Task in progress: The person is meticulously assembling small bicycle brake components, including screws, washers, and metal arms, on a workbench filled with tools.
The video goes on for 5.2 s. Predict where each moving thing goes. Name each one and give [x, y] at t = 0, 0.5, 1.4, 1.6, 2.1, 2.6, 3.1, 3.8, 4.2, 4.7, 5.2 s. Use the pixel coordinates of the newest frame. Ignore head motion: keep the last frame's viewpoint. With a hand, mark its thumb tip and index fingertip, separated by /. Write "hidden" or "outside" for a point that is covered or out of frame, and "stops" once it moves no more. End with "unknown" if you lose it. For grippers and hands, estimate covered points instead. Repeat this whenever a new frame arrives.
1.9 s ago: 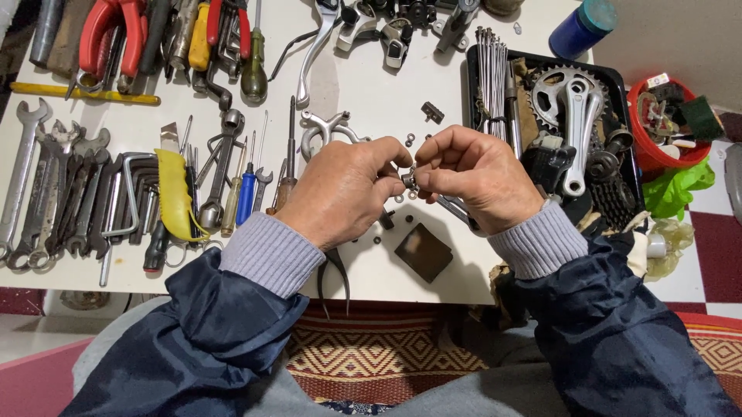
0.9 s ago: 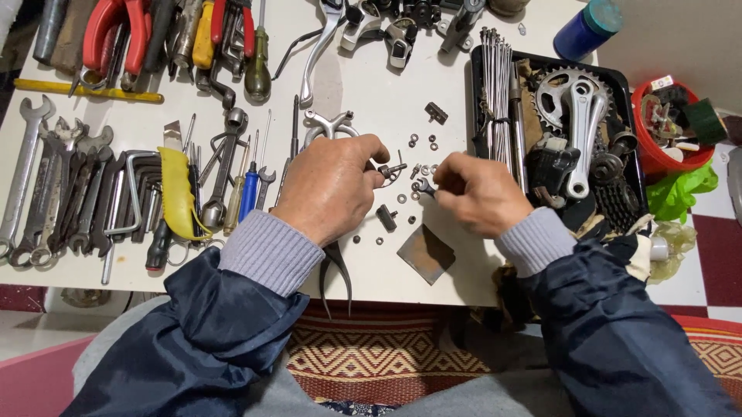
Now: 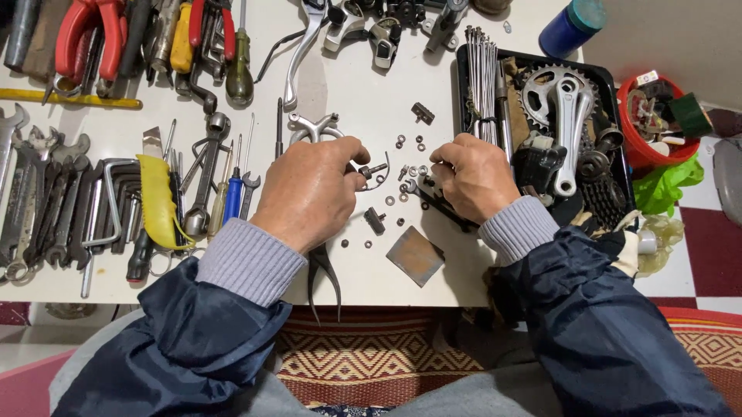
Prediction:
brake pivot bolt: [370, 170] [373, 171] [373, 172] [374, 172] [379, 176] [384, 178] [385, 172] [388, 171] [390, 172] [376, 153] [377, 147]
small metal washer: hidden hidden hidden [404, 187] [402, 171] [402, 174] [401, 167] [395, 167] [395, 168] [380, 147] [381, 143]
left hand: [354, 176]/[359, 162] [355, 176]/[363, 164] [358, 179]/[363, 166] [358, 179]/[364, 166] [360, 183]/[367, 170] [370, 186]/[375, 170] [372, 183]/[380, 167] [378, 188]/[383, 163] [383, 194]/[386, 171] [369, 170]/[369, 150] [371, 167]/[369, 140]
right hand: [441, 164]/[435, 163] [415, 196]/[406, 194] [416, 198]/[413, 199] [415, 201]/[409, 189] [409, 189]/[406, 175] [410, 173]/[409, 161] [410, 163]/[407, 154] [406, 165]/[399, 156] [406, 164]/[398, 155] [401, 172]/[391, 170] [392, 158]/[390, 159]

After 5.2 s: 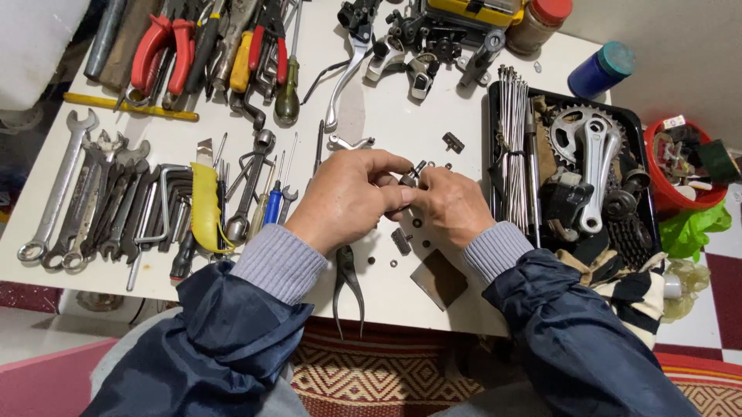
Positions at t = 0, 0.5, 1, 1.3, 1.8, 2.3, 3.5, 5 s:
brake pivot bolt: [412, 176] [413, 176] [416, 176] [415, 178] [419, 179] [418, 182] [417, 191] [417, 194]
curved wire brake spring: hidden hidden [437, 157] [447, 161] [445, 162] [431, 164] [443, 163] [457, 152]
left hand: [405, 193]/[403, 169] [405, 194]/[404, 170] [409, 196]/[404, 174] [409, 195]/[408, 175] [412, 198]/[413, 178] [412, 200]/[413, 182] [410, 210]/[407, 188] [405, 209]/[406, 189]
right hand: [418, 186]/[416, 187] [427, 192]/[420, 194] [449, 176]/[447, 161] [451, 183]/[453, 172] [443, 185]/[432, 173] [443, 176]/[426, 166] [447, 171]/[443, 169] [436, 194]/[443, 190]

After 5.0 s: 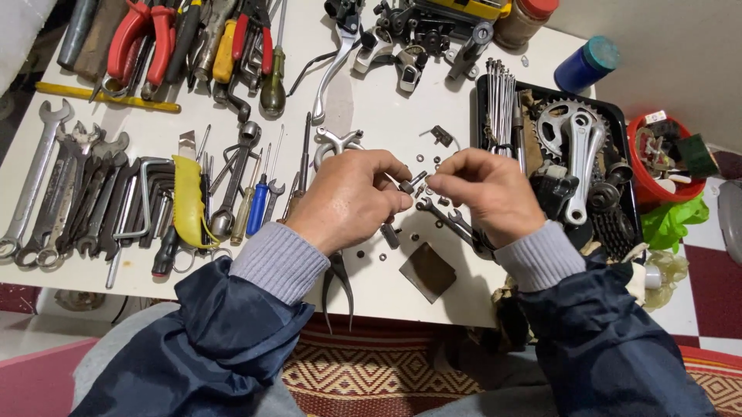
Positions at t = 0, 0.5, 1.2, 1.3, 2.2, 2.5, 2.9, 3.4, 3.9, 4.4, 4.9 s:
brake pivot bolt: [409, 184] [415, 187] [416, 186] [416, 186] [421, 171] [427, 171] [434, 173] [435, 175] [433, 179] stops
curved wire brake spring: [450, 140] [436, 151] [443, 145] [443, 145] [474, 122] [438, 153] [439, 157] [432, 170] [432, 175] stops
left hand: [398, 200]/[399, 179] [407, 205]/[411, 182] [408, 202]/[410, 181] [408, 202]/[410, 181] [415, 189]/[416, 169] [422, 185]/[420, 162] [424, 180]/[424, 168] [427, 184]/[421, 167] [420, 191]/[419, 159] [421, 193]/[419, 170] [426, 193]/[421, 162]
right hand: [429, 184]/[435, 180] [438, 173]/[438, 174] [435, 169]/[435, 173] [433, 171]/[430, 174] [475, 161]/[473, 135] [456, 181]/[448, 168] [440, 192]/[440, 175] [439, 196]/[444, 185] [441, 195]/[443, 190] [444, 190]/[444, 197] [446, 198]/[444, 203]

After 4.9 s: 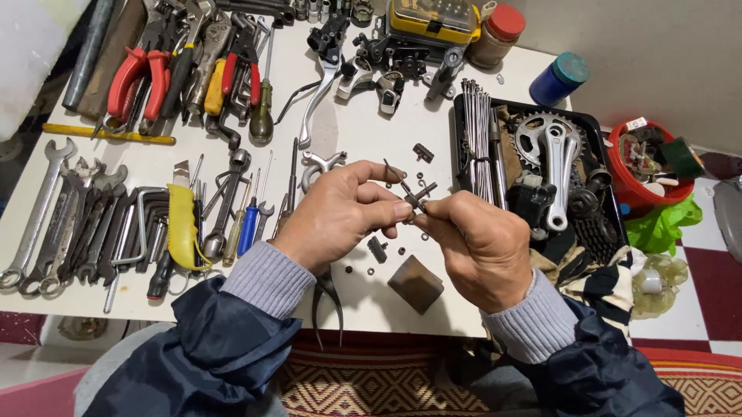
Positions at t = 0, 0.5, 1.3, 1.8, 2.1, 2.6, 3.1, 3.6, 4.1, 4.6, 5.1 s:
brake pivot bolt: [416, 198] [421, 196] [423, 205] [424, 210] [417, 215] [414, 195] [396, 189] [396, 189] [397, 190] [406, 195] [404, 198]
curved wire brake spring: [412, 195] [413, 191] [417, 201] [418, 207] [412, 211] [405, 196] [387, 191] [383, 190] [386, 191] [394, 196] [393, 197]
left hand: [405, 210]/[401, 181] [410, 199]/[410, 195] [413, 208]/[411, 206] [415, 214]/[412, 208] [411, 217]/[410, 215] [409, 198]/[406, 206] [391, 191]/[389, 201] [389, 192]/[388, 204] [391, 192]/[389, 206] [400, 199]/[394, 212] [402, 199]/[397, 209]
right hand: [423, 214]/[421, 218] [421, 211]/[420, 212] [433, 212]/[432, 197] [426, 222]/[427, 205] [423, 222]/[419, 208] [427, 213]/[426, 191] [403, 215]/[404, 214] [398, 216]/[408, 218] [422, 196]/[420, 184] [430, 187]/[430, 172] [423, 193]/[418, 182]

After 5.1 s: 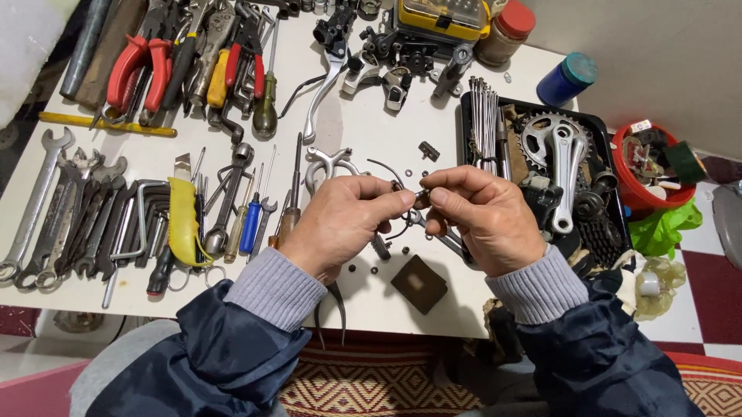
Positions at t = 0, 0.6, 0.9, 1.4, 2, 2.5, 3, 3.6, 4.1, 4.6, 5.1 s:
brake pivot bolt: [415, 198] [419, 200] [420, 207] [419, 210] [415, 209] [414, 209] [417, 209] [394, 184] [331, 148] [286, 137] [286, 135]
curved wire brake spring: [403, 197] [410, 200] [412, 204] [416, 207] [414, 207] [413, 207] [413, 209] [386, 184] [321, 154] [280, 143] [276, 139]
left hand: [414, 200]/[406, 208] [415, 204]/[408, 210] [416, 209]/[409, 211] [409, 210]/[406, 200] [401, 214]/[406, 203] [402, 207]/[405, 213] [410, 209]/[406, 212] [385, 187]/[384, 195] [318, 152]/[329, 171] [275, 140]/[289, 164] [274, 143]/[288, 168]
right hand: [434, 193]/[429, 182] [426, 203]/[423, 188] [423, 215]/[419, 200] [427, 213]/[419, 201] [424, 216]/[416, 211] [423, 215]/[416, 212] [422, 214]/[418, 208] [450, 207]/[444, 198] [388, 199]/[389, 191] [351, 177]/[357, 174] [359, 171]/[370, 167]

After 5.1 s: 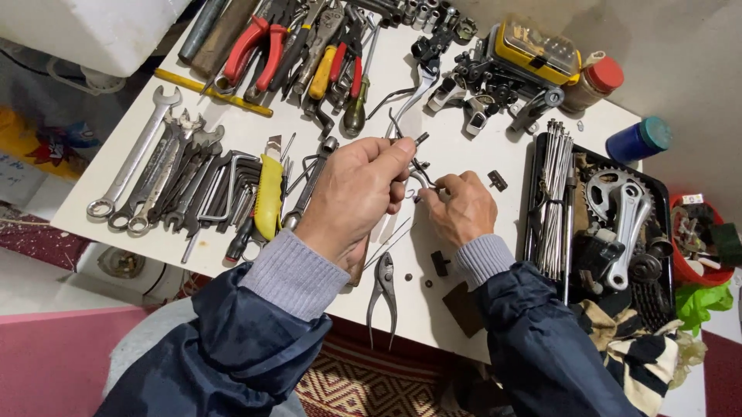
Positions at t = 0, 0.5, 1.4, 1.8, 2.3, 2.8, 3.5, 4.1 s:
brake pivot bolt: [416, 141] [425, 144] [433, 145] [444, 154] [459, 163] [459, 164] [484, 201] [496, 208]
curved wire brake spring: [406, 142] [413, 149] [421, 145] [432, 156] [447, 161] [450, 163] [475, 205] [481, 207]
silver brake caliper arm: [414, 168] [414, 168] [428, 170] [435, 178] [438, 193] [457, 183] [502, 174] [499, 179]
left hand: [404, 145]/[406, 170] [413, 147]/[414, 173] [423, 146]/[428, 168] [433, 153]/[434, 172] [450, 161]/[447, 180] [449, 165]/[448, 183] [473, 198]/[469, 213] [486, 204]/[480, 216]
right hand: [431, 188]/[439, 187] [426, 197]/[431, 190] [408, 208]/[413, 204] [443, 210]/[444, 200] [438, 230]/[442, 212] [478, 206]/[479, 198] [526, 196]/[532, 186] [518, 202]/[521, 195]

